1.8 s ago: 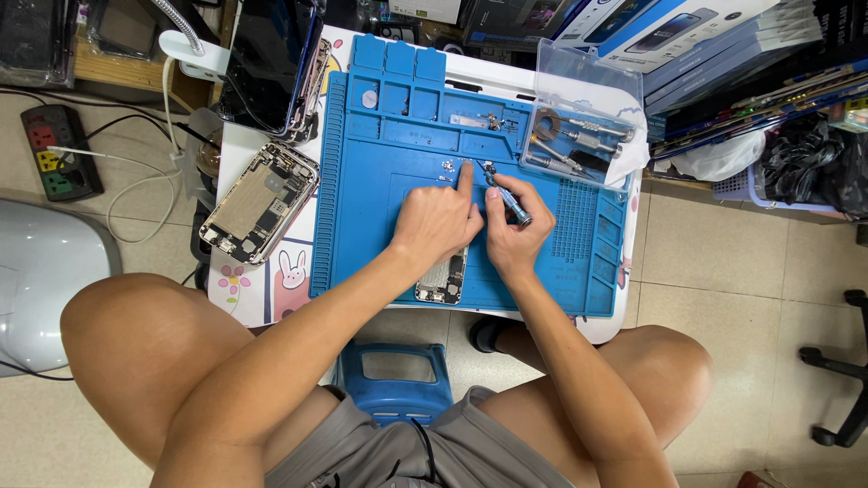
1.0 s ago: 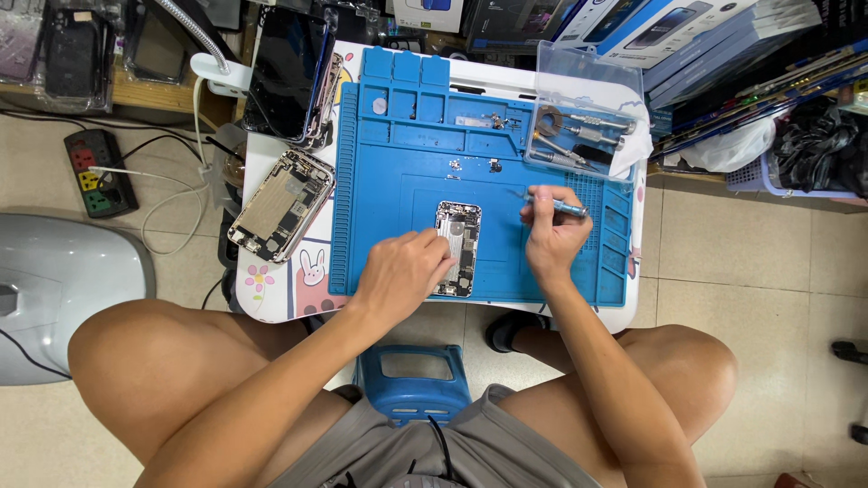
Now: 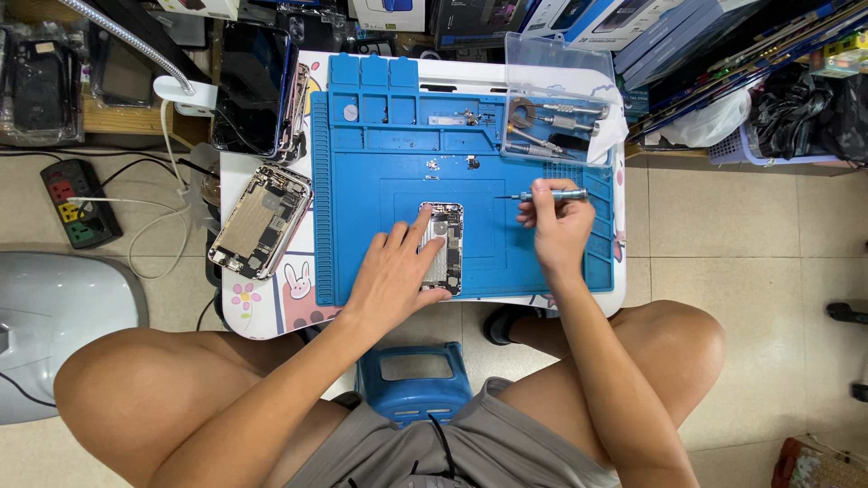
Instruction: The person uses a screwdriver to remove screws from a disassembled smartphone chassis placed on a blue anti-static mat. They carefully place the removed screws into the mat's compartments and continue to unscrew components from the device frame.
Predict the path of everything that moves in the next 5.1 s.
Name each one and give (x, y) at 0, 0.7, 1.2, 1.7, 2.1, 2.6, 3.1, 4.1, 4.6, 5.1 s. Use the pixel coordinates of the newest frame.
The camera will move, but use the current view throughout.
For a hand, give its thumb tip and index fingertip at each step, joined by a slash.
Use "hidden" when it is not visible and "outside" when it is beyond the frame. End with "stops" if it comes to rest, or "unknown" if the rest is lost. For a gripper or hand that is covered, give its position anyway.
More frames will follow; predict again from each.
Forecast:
light blue precision screwdriver: (549, 197) (476, 216) (474, 217) (474, 217) (476, 218) (477, 218) stops
left hand: (445, 299)/(437, 241) (446, 297)/(431, 228) (446, 299)/(426, 221) (448, 300)/(427, 221) (447, 300)/(431, 222) (450, 300)/(441, 223) (450, 302)/(445, 218) (451, 301)/(435, 225) stops
right hand: (538, 180)/(531, 190) (458, 212)/(466, 210) (457, 216)/(463, 211) (459, 213)/(464, 210) (461, 212)/(464, 210) (462, 213)/(465, 211) (469, 214)/(470, 213) stops

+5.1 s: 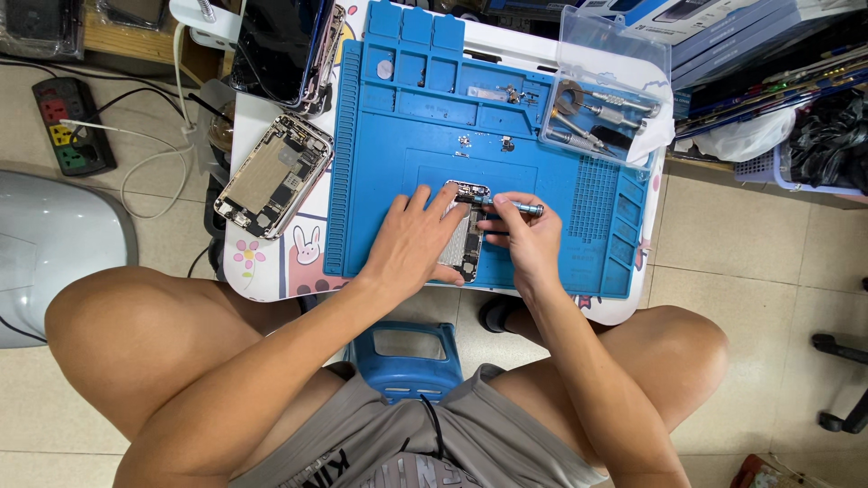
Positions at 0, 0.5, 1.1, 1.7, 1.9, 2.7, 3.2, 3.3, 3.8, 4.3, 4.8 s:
opened smartphone chassis with silver interior: (462, 232) (463, 232) (461, 232) (464, 233) (463, 233) (458, 231) (460, 232) (459, 232) (446, 230) (441, 244) (463, 238)
light blue precision screwdriver: (510, 206) (511, 206) (563, 195) (561, 203) (552, 209) (535, 217) (513, 225) (513, 225) (530, 213) (522, 212) (672, 156)
left hand: (463, 284)/(461, 208) (461, 288)/(465, 209) (459, 283)/(464, 208) (459, 291)/(480, 212) (460, 290)/(484, 210) (459, 289)/(476, 209) (460, 288)/(478, 212) (460, 288)/(477, 212) (456, 271)/(464, 188) (447, 246)/(436, 212) (462, 236)/(462, 215)
right hand: (497, 198)/(498, 198) (497, 199)/(499, 199) (556, 182)/(555, 188) (559, 187)/(536, 192) (535, 196)/(523, 206) (510, 210)/(509, 223) (493, 220)/(499, 228) (491, 219)/(498, 228) (502, 207)/(509, 217) (494, 205)/(492, 206) (648, 140)/(665, 140)

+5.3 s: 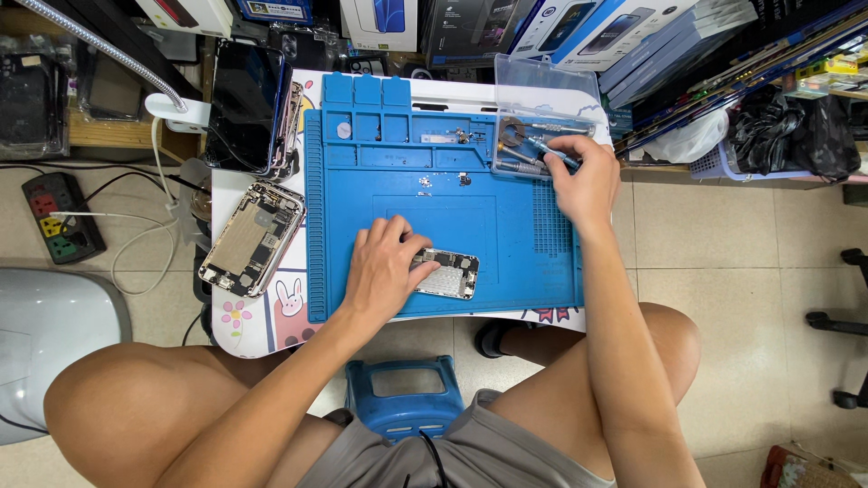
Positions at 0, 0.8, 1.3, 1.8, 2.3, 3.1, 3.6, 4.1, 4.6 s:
small dark screwdriver bit: hidden hidden hidden hidden (479, 239) (440, 247) stops
right hand: (549, 155)/(551, 145) (513, 137)/(513, 133) (516, 136)/(516, 130) (531, 118)/(533, 117) (482, 240)/(480, 237) (448, 246)/(442, 246) stops

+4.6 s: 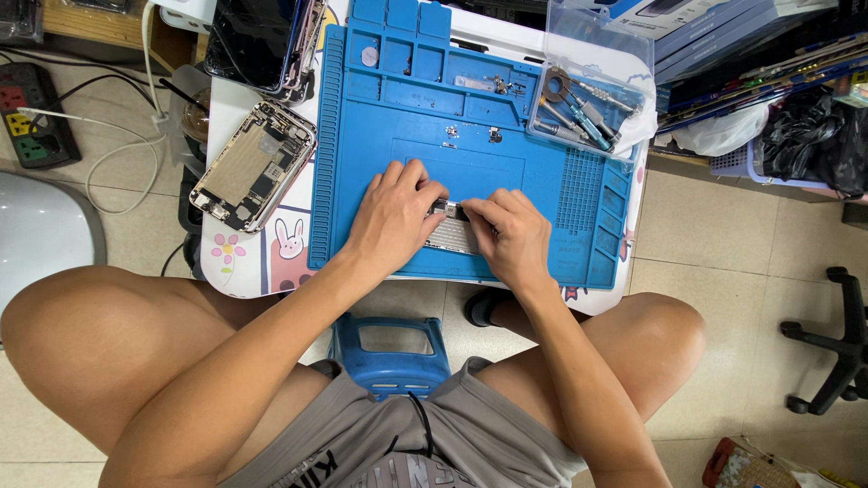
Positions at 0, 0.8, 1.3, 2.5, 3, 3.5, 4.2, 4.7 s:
small dark screwdriver bit: (460, 203) (461, 203) (459, 204) (458, 204) (459, 205) (460, 205) (461, 205) (478, 194)
right hand: (470, 205)/(467, 210) (471, 206)/(469, 210) (468, 204)/(467, 210) (467, 206)/(464, 205) (467, 207)/(465, 206) (467, 207)/(464, 207) (468, 208)/(466, 208) (483, 196)/(478, 193)

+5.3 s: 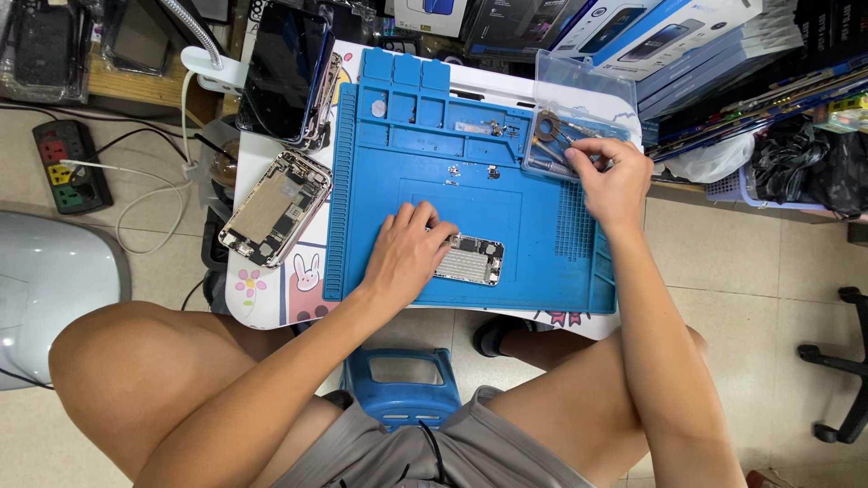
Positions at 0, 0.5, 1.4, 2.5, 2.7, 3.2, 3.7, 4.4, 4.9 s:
small dark screwdriver bit: (570, 144) hidden hidden (454, 230) (452, 231) hidden hidden hidden (478, 211)
right hand: (572, 149)/(575, 143) (566, 144)/(564, 134) (559, 139)/(554, 133) (466, 226)/(464, 228) (464, 227)/(466, 231) (465, 226)/(468, 233) (470, 227)/(453, 223) (457, 232)/(458, 233) (480, 205)/(477, 208)

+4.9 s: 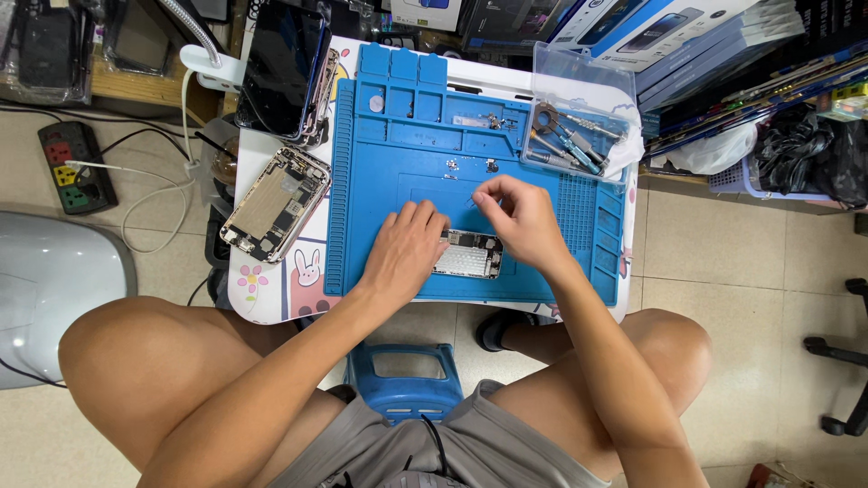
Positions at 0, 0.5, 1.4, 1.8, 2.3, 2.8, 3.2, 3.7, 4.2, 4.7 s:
opened smartphone chassis with silver interior: (458, 253) (462, 251) (461, 250) (462, 250) (461, 249) (462, 248) (460, 243) (461, 242) (462, 239) (461, 235)
light blue precision screwdriver: (576, 141) (576, 141) (576, 141) (576, 141) (579, 143) (602, 156) (623, 187) (558, 212) (506, 212) (502, 206)
small dark screwdriver bit: (476, 205) (628, 207) (630, 212) hidden hidden hidden hidden (610, 201) stops
left hand: (445, 243)/(442, 227) (447, 243)/(446, 227) (449, 240)/(448, 225) (448, 240)/(448, 228) (446, 243)/(446, 228) (449, 271)/(452, 229) (448, 266)/(450, 226) (466, 301)/(460, 249) (479, 304)/(465, 248) (484, 316)/(471, 249)
right hand: (478, 198)/(475, 201) (612, 193)/(611, 189) (619, 207)/(616, 207) (604, 170)/(601, 172) (579, 161)/(588, 159) (602, 150)/(604, 156) (599, 177)/(603, 176) (537, 214)/(547, 218) (491, 205)/(490, 212) (487, 202)/(489, 209)

